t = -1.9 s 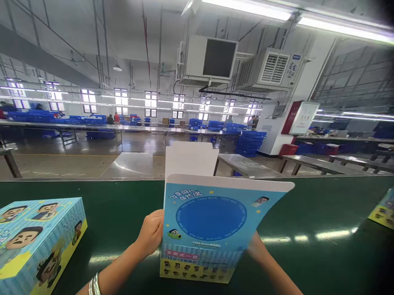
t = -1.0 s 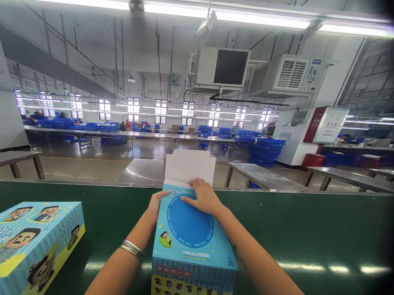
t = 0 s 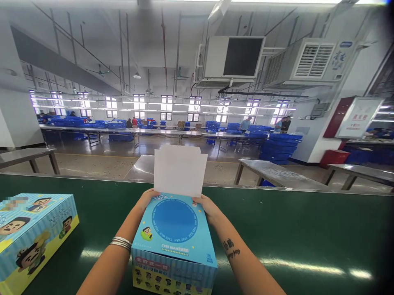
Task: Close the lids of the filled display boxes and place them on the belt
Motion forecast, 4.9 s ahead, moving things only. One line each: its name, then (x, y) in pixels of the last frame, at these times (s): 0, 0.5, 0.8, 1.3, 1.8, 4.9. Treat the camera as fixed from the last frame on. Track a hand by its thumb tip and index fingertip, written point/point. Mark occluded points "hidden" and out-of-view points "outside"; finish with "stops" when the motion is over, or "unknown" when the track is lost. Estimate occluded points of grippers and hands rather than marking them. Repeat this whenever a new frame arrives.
blue and yellow cartoon display box: (175, 242) (193, 234) (189, 236) (172, 230) (166, 233) hidden
left hand: (160, 188)/(162, 191) (162, 183)/(167, 190) (167, 201)/(165, 199) (161, 269)/(171, 235) (146, 250)/(161, 230) unknown
right hand: (191, 197)/(190, 196) (215, 184)/(201, 189) (201, 207)/(201, 206) (177, 270)/(169, 240) (165, 256)/(160, 234) outside/(312, 288)

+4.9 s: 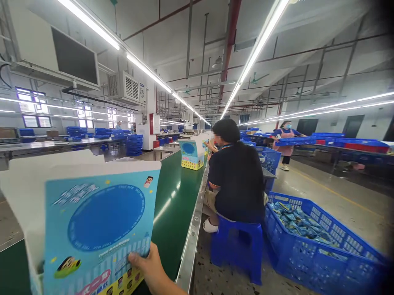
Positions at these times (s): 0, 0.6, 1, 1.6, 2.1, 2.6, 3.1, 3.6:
blue and yellow cartoon display box: (92, 238) (58, 284) outside outside outside outside hidden hidden

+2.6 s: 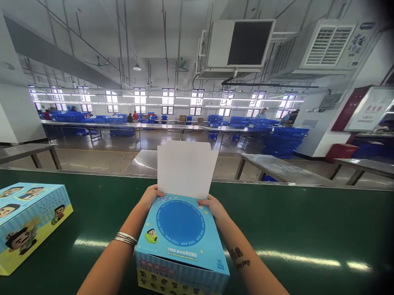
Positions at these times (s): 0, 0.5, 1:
blue and yellow cartoon display box: (182, 244) (171, 246) (154, 243)
left hand: (166, 183)/(167, 186) (153, 209)/(154, 200) (131, 273)/(147, 240)
right hand: (196, 199)/(196, 194) (195, 209)/(193, 206) (151, 284)/(155, 252)

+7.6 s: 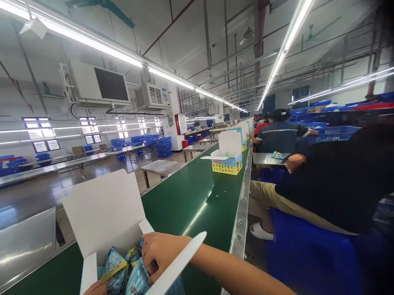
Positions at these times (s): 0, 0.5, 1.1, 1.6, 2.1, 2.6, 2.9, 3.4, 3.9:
blue and yellow cartoon display box: (126, 266) (99, 294) outside outside outside outside outside outside outside
right hand: (138, 281)/(148, 268) (152, 256)/(145, 230) (74, 258)/(84, 235) (72, 273)/(77, 257) (79, 268)/(80, 264) (103, 250)/(102, 237) (106, 233)/(100, 254) outside outside

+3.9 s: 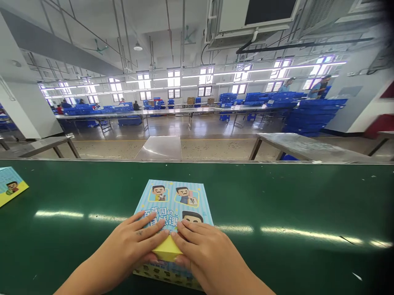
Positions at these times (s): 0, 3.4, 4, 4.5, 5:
blue and yellow cartoon display box: (174, 234) (57, 210) stops
blue and yellow cartoon display box: hidden (263, 229) (246, 231) (226, 224) (213, 224)
left hand: (156, 254)/(170, 232) (224, 196)/(232, 201) (232, 212)/(220, 215) (213, 207)/(206, 214) (178, 255)/(200, 218)
right hand: (174, 251)/(169, 237) (383, 251)/(322, 232) (274, 206)/(284, 224) (247, 218)/(266, 223) (284, 267)/(252, 210)

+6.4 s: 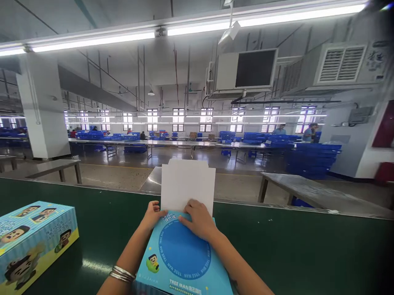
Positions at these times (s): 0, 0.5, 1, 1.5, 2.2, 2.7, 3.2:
blue and yellow cartoon display box: (183, 258) (192, 261) (266, 287) outside outside outside outside
left hand: (167, 209)/(163, 206) (169, 207)/(171, 213) (220, 223)/(223, 228) (203, 226)/(205, 229) outside/(212, 284) outside/(202, 290) outside/(183, 280)
right hand: (182, 217)/(185, 214) (204, 215)/(202, 212) (266, 243)/(266, 237) (277, 233)/(259, 243) outside outside outside

